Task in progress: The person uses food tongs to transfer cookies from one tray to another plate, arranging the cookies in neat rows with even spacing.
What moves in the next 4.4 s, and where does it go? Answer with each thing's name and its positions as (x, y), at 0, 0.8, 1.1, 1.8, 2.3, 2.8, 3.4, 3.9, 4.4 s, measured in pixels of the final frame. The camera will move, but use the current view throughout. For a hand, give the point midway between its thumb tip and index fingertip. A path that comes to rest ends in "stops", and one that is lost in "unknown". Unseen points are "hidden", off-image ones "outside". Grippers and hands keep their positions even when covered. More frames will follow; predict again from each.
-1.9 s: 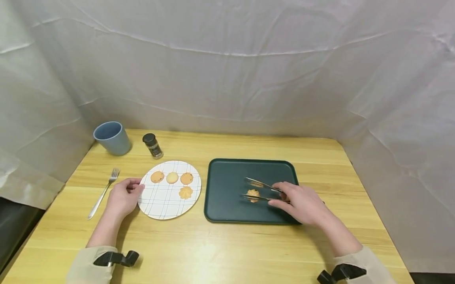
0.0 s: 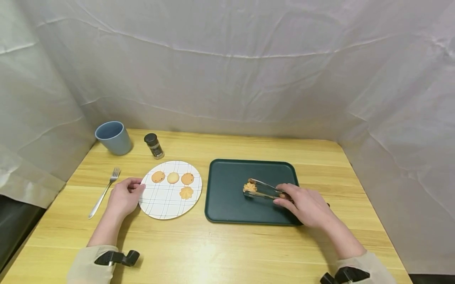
metal food tongs: (275, 194) (258, 185) (248, 185) (223, 186) (208, 187) (199, 189) (193, 190) stops
flower-shaped golden cookie: (250, 188) (233, 182) (222, 183) (198, 186) (183, 188) (175, 190) (171, 192) stops
right hand: (276, 196) (260, 188) (249, 187) (225, 187) (210, 188) (200, 188) (194, 190) stops

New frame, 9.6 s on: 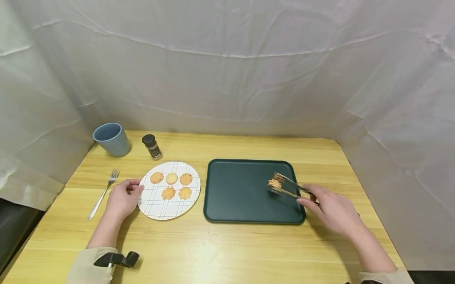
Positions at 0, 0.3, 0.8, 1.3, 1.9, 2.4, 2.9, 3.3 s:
metal food tongs: (299, 192) (292, 189) (276, 186) (258, 185) (232, 187) (220, 185) (201, 185) (188, 188)
flower-shaped golden cookie: (275, 184) (267, 182) (251, 180) (232, 182) (207, 186) (195, 186) (177, 186) (164, 190)
right hand: (300, 193) (294, 190) (278, 189) (259, 188) (233, 188) (221, 187) (202, 186) (189, 188)

